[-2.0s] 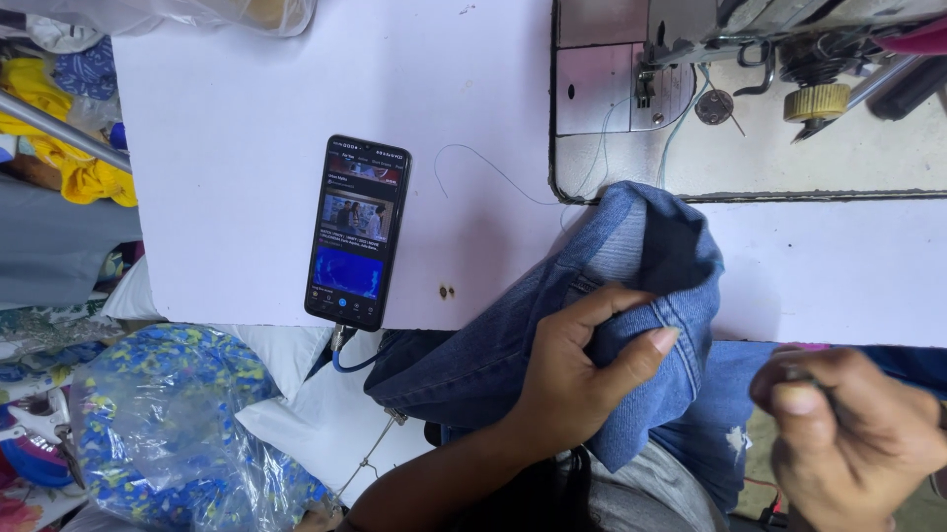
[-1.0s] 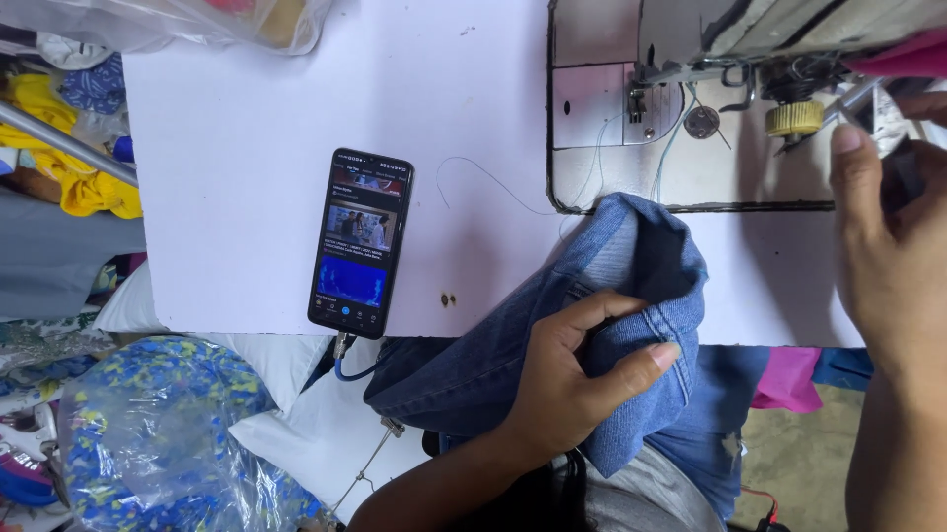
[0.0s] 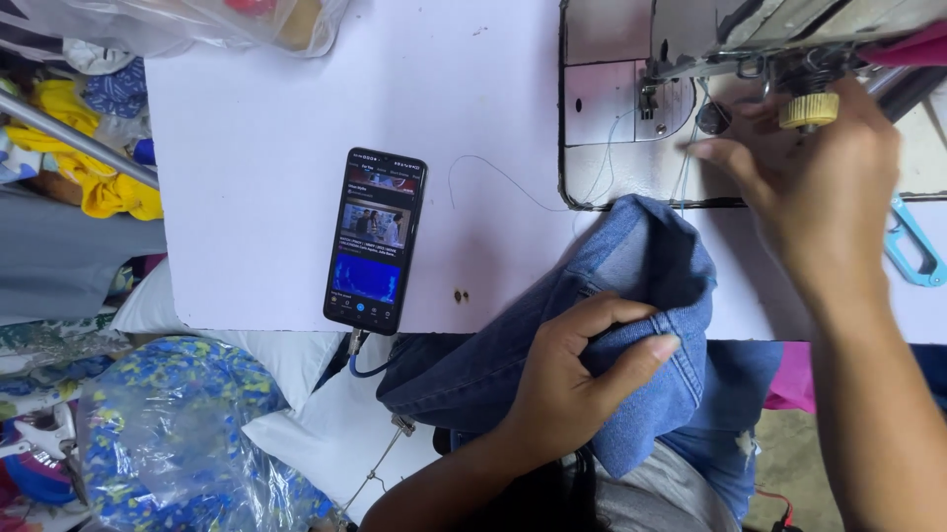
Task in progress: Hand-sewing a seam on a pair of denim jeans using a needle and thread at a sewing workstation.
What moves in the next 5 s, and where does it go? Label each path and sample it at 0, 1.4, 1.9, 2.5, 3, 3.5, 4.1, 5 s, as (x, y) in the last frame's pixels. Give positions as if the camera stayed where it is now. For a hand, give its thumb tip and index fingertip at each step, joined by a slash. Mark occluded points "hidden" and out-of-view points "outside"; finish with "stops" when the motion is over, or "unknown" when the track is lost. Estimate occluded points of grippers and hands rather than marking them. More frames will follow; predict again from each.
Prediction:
blue denim jeans: (577, 322) (586, 347) (573, 368) (579, 365) (583, 369) (591, 371) stops
sewing needle with blue thread: (713, 115) hidden (695, 435) (703, 429) (691, 429) (663, 342) (651, 346) (645, 344)
left hand: (670, 348)/(664, 324) (683, 426)/(678, 384) (651, 468)/(635, 479) (648, 454)/(619, 479) (641, 456)/(624, 476) (632, 409)/(638, 395) (632, 393)/(647, 377) (643, 390)/(647, 369)

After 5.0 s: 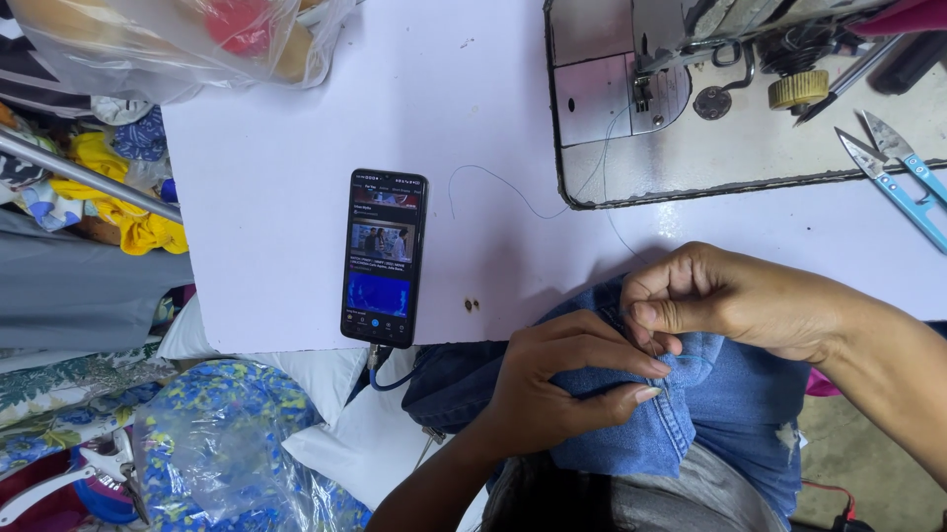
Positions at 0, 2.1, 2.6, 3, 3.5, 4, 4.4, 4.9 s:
blue denim jeans: (599, 377) (608, 376) (621, 378) (626, 381) (621, 378) (621, 376) (623, 369) (633, 369)
sewing needle with blue thread: (650, 340) hidden hidden hidden (706, 398) (716, 410) (720, 410) (732, 409)
left hand: (655, 386)/(656, 365) (678, 385)/(678, 353) (696, 397)/(696, 361) (706, 417)/(705, 382) (697, 418)/(693, 374) (695, 418)/(688, 373) (694, 413)/(686, 372) (696, 408)/(690, 370)

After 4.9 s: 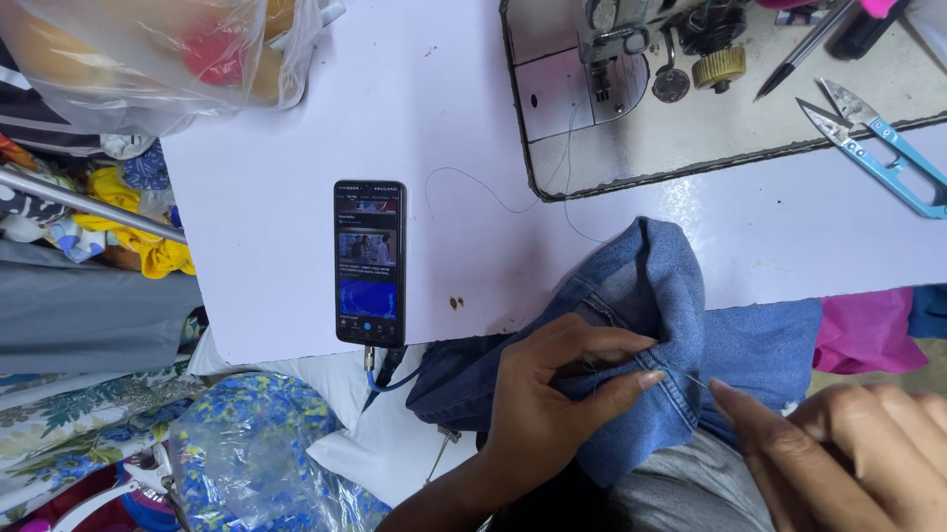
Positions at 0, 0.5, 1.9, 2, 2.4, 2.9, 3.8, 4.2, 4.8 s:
blue denim jeans: (595, 347) (599, 348) (569, 352) (569, 351) (565, 346) (577, 348) (584, 355) (587, 356) (580, 375)
sewing needle with blue thread: (695, 380) (686, 374) (642, 389) (641, 389) (631, 384) hidden hidden hidden (656, 365)
left hand: (657, 381)/(649, 344) (658, 378)/(646, 339) (625, 414)/(627, 424) (625, 410)/(627, 420) (626, 413)/(627, 419) (642, 419)/(649, 381) (665, 439)/(675, 414) (647, 425)/(668, 400) (617, 412)/(629, 382)
right hand: (736, 403)/(711, 379) (733, 399)/(702, 375) (650, 409)/(649, 411) (654, 398)/(648, 398) (663, 381)/(619, 345) (902, 276)/(899, 298) unknown

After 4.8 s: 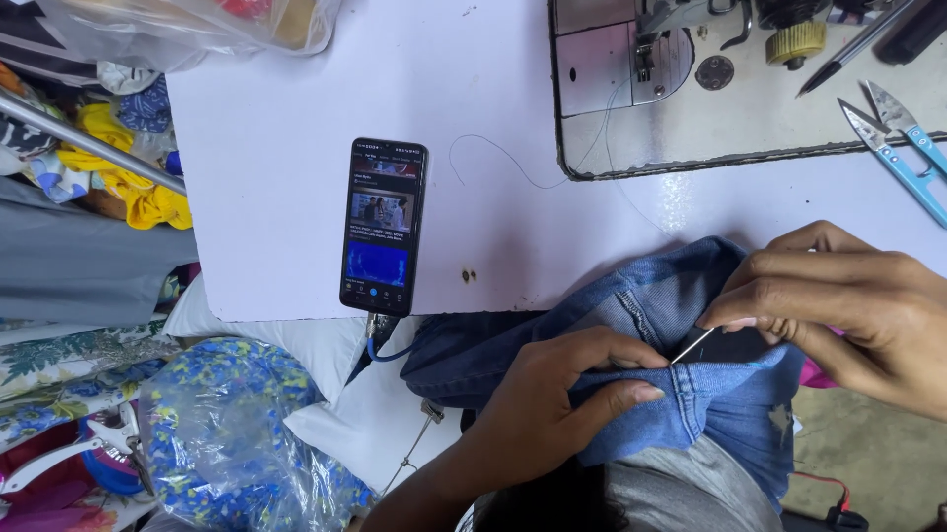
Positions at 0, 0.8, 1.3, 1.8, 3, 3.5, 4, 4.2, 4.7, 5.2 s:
blue denim jeans: (614, 352) (573, 350) (590, 335) (583, 367) (589, 368) (584, 366) (588, 363) (591, 365) (591, 355) (599, 343)
sewing needle with blue thread: (692, 347) (640, 267) (635, 244) (642, 289) (653, 313) (645, 313) (663, 310) (666, 316) (650, 291) (640, 276)
left hand: (653, 390)/(665, 362) (560, 253)/(595, 243) (543, 258)/(565, 229) (613, 348)/(609, 315) (612, 355)/(630, 324) (609, 350)/(632, 323) (627, 351)/(649, 322) (631, 355)/(652, 329) (630, 330)/(648, 312) (638, 316)/(641, 312)
right hand: (752, 325)/(701, 323) (656, 270)/(631, 277) (658, 247)/(637, 257) (657, 299)/(645, 314) (652, 292)/(643, 313) (641, 291)/(640, 318) (665, 297)/(652, 315) (665, 303)/(660, 322) (661, 295)/(656, 312) (654, 284)/(657, 300)

